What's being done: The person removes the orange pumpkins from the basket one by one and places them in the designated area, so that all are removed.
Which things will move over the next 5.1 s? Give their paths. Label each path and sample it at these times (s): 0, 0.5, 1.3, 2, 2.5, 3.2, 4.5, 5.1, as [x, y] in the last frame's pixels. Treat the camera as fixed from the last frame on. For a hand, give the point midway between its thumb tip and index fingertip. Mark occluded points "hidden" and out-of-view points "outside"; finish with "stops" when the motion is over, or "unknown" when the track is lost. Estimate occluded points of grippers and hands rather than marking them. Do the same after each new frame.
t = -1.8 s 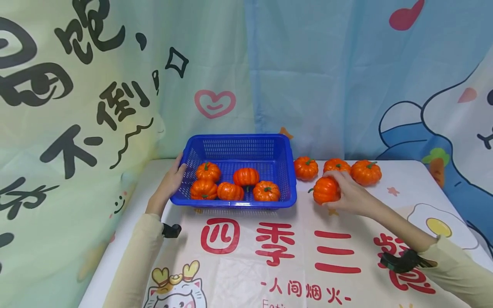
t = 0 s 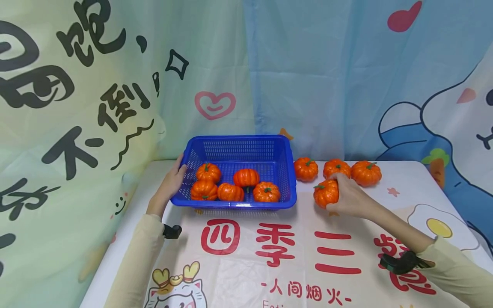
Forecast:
small orange pumpkin: [327, 194] [325, 194] [322, 190] [309, 193] [309, 194] [304, 197] stops
small orange pumpkin: [246, 178] [246, 178] [246, 178] [246, 178] [246, 178] [246, 178] [243, 168] [242, 166]
right hand: [331, 192] [328, 191] [324, 189] [312, 192] [311, 192] [306, 200] [250, 167] [247, 164]

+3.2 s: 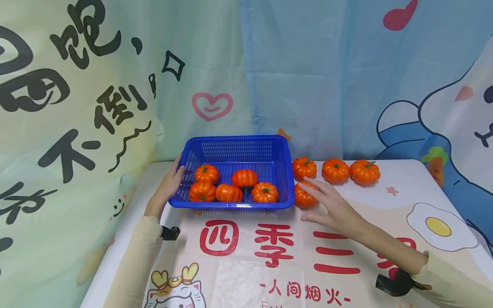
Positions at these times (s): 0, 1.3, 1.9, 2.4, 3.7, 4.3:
small orange pumpkin: [244, 179] [241, 168] [239, 166] [238, 166] [286, 192] [322, 189]
right hand: [305, 200] [248, 168] [245, 164] [244, 164] [298, 188] [335, 188]

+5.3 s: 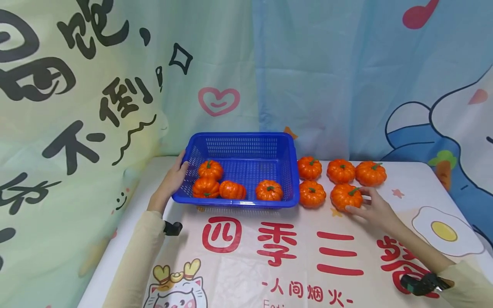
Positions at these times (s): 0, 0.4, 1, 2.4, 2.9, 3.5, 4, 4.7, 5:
small orange pumpkin: [233, 191] [233, 191] [233, 191] [233, 191] [233, 191] [232, 190] [230, 190] [294, 185] [340, 198]
right hand: [354, 196] [353, 195] [361, 187] [278, 206] [239, 180] [231, 183] [230, 183] [295, 174] [342, 185]

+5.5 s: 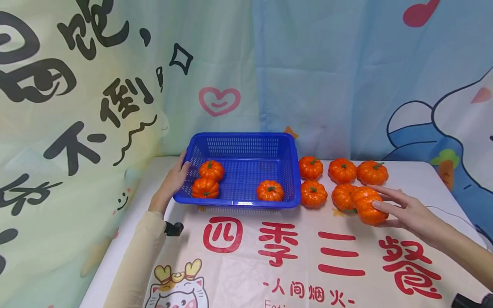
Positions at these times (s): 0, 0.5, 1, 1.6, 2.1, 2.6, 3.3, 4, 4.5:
small orange pumpkin: [370, 205] [374, 204] [374, 205] [395, 199] [395, 199] [395, 198] [384, 200] stops
right hand: [373, 194] [377, 193] [378, 193] [398, 188] [401, 189] [399, 192] [390, 201] [390, 201] [364, 203]

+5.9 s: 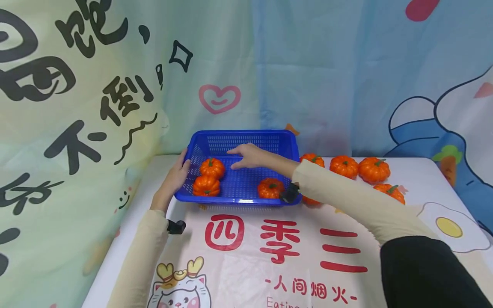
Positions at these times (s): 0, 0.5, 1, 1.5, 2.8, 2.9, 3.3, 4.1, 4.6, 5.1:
small orange pumpkin: [212, 169] [212, 169] [211, 167] [229, 159] [313, 224] [317, 224] [319, 222] [317, 221] [313, 222] [313, 222]
right hand: [236, 161] [218, 164] [217, 168] [234, 158] [317, 218] [321, 218] [323, 216] [321, 217] [326, 211] [320, 221]

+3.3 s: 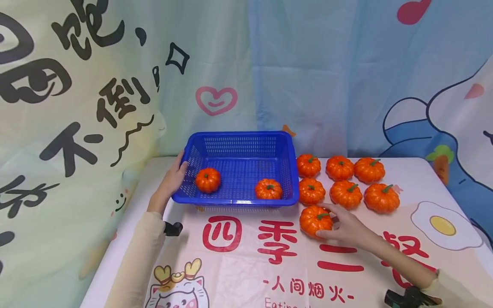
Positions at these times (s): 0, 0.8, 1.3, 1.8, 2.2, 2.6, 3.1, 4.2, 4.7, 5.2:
small orange pumpkin: [207, 180] [207, 180] [207, 180] [207, 180] [207, 180] [207, 180] [207, 180] [205, 180] [205, 179] [230, 164]
right hand: [320, 216] [317, 216] [323, 211] [317, 221] [309, 226] [303, 228] [255, 186] [210, 177] [210, 176] [238, 159]

